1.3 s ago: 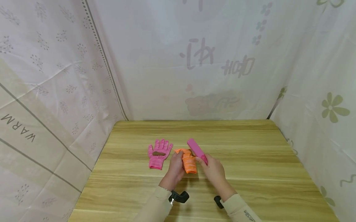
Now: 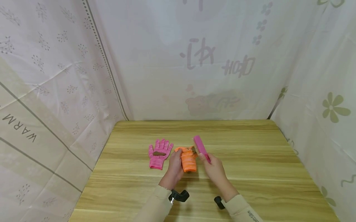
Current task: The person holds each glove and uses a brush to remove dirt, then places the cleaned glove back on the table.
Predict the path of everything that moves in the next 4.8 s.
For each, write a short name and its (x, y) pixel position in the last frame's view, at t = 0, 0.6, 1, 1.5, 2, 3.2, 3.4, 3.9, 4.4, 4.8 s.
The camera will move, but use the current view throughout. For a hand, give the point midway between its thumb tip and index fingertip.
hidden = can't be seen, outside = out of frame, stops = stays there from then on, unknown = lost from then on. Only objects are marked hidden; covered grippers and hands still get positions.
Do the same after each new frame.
pink brush: (201, 149) (198, 151) (197, 150) (196, 151) (199, 150) (193, 152) (194, 152) (198, 150) (199, 150) (200, 149)
right hand: (208, 158) (205, 160) (204, 160) (203, 160) (206, 160) (202, 161) (203, 161) (206, 161) stops

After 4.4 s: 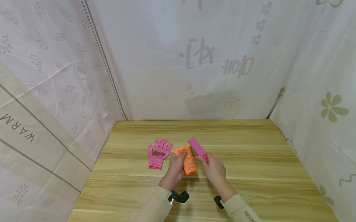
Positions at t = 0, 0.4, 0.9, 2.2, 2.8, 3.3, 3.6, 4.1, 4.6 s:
pink brush: (199, 150) (199, 148) (194, 150) (200, 149) (201, 149) (204, 148) (205, 148) (208, 150) (208, 154)
right hand: (207, 160) (206, 158) (202, 160) (207, 159) (208, 158) (211, 158) (212, 158) (216, 159) (216, 162)

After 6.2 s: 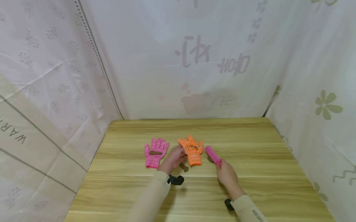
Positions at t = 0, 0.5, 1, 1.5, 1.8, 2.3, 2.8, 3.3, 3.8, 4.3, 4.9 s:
pink glove: (155, 153) (155, 153) (155, 153) (155, 153) (155, 153) (156, 153) (157, 154) (159, 155) (160, 155) (166, 155) (175, 156)
pink brush: (213, 156) (216, 156) (215, 155) (213, 155) (210, 155) (209, 155) (206, 155) (205, 154) (205, 154) (203, 155) (200, 153)
left hand: (190, 149) (179, 149) (169, 155) (161, 153) (154, 150) (154, 151) (158, 154) (162, 152) (162, 151) (169, 151) (177, 150)
right hand: (225, 162) (226, 164) (225, 163) (222, 163) (220, 163) (218, 162) (215, 161) (215, 162) (214, 162) (213, 162) (209, 160)

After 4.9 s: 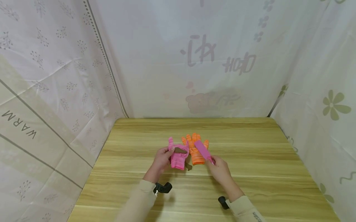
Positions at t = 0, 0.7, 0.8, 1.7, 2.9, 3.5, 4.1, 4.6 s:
pink glove: (179, 154) (186, 155) stops
pink brush: (204, 152) (198, 149) (195, 149) (190, 150) (192, 150) (194, 148) (187, 151) (190, 150)
left hand: (181, 148) (188, 148) stops
right hand: (213, 159) (205, 157) (203, 157) (198, 156) (201, 157) (202, 156) (196, 157) (199, 157)

